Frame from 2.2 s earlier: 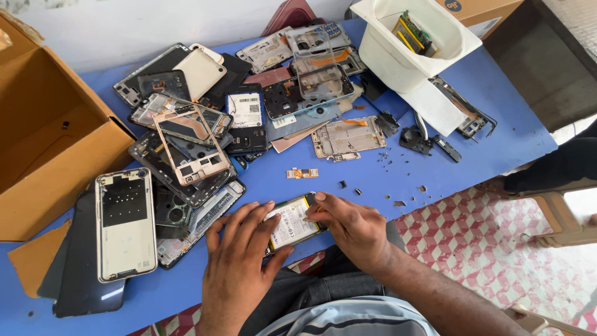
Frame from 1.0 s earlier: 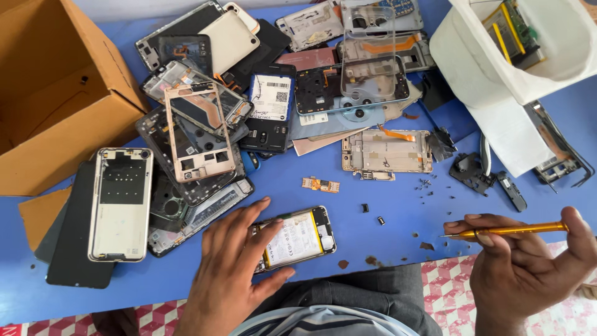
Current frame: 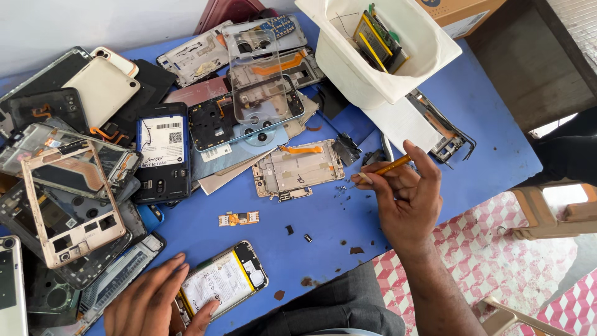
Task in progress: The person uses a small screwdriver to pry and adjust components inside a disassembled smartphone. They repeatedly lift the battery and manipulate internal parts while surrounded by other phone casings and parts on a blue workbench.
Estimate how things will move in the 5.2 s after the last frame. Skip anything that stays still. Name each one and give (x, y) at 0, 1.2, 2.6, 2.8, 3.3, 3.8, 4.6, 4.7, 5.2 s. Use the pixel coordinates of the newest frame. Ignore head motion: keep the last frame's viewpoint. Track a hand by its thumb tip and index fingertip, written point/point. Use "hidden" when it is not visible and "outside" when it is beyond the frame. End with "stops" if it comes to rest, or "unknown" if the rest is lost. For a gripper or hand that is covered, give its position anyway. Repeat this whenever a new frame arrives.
small orange-gold screwdriver: (386, 169) (390, 183) (274, 251) (274, 250) (273, 250) (265, 260) (243, 282) (235, 286) (239, 281)
opened smartphone with yellow-edged white battery: (216, 286) (213, 289) (200, 296) (201, 295) (200, 295) (200, 295) (197, 297) stops
left hand: (209, 304)/(183, 271) (210, 302)/(175, 273) (179, 321)/(152, 290) (179, 320)/(154, 289) (179, 320)/(152, 288) (180, 320)/(153, 288) (179, 322)/(149, 292) stops
right hand: (379, 171)/(409, 144) (377, 185)/(416, 158) (274, 255)/(280, 224) (274, 254)/(279, 223) (274, 255)/(278, 225) (268, 262)/(269, 238) (245, 288)/(232, 277) (242, 290)/(222, 284) (252, 273)/(236, 264)

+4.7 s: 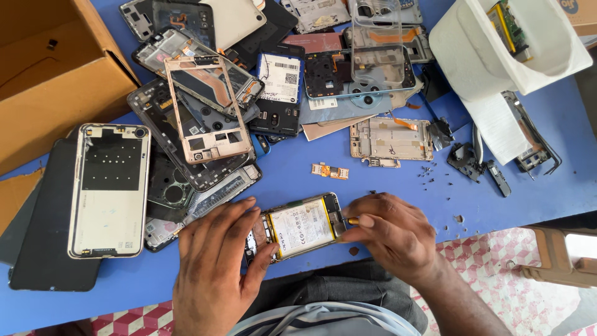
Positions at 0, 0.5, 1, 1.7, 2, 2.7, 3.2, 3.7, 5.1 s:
left hand: (274, 247)/(253, 211) (273, 248)/(253, 212) (286, 263)/(261, 218) (287, 263)/(261, 219) (287, 264)/(262, 219) (287, 264)/(263, 218) (287, 261)/(264, 219) (289, 262)/(266, 221) (293, 259)/(269, 215)
right hand: (343, 231)/(364, 211) (356, 217)/(368, 200) (333, 221)/(356, 195) (334, 218)/(365, 188) (340, 224)/(360, 194) (348, 218)/(358, 212) (352, 213)/(360, 197) (355, 214)/(375, 197) (366, 218)/(378, 207)

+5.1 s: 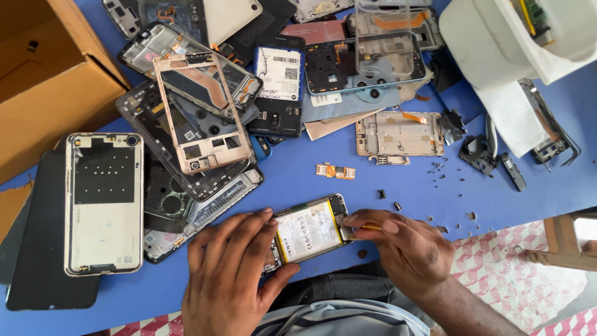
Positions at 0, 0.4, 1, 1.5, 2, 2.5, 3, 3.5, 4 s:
small orange-gold screwdriver: (371, 227) (369, 228) (390, 242) (382, 233) (377, 227) (382, 222) (519, 184) (437, 173) (428, 174)
opened smartphone with yellow-edged white battery: (302, 231) (300, 230) (304, 230) (305, 232) (303, 230) (304, 231) (310, 231) (312, 237) (316, 232)
left hand: (296, 269)/(270, 225) (296, 268)/(269, 222) (298, 267)/(273, 225) (299, 266)/(275, 226) (298, 264)/(272, 224) (297, 269)/(273, 222) (303, 267)/(281, 215) (314, 279)/(280, 206) (303, 276)/(291, 206)
right hand: (372, 225)/(386, 219) (373, 229)/(382, 219) (416, 245)/(383, 226) (380, 235)/(375, 217) (375, 225)/(383, 214) (382, 221)/(422, 204) (496, 185)/(566, 170) (443, 183)/(449, 168) (447, 196)/(447, 185)

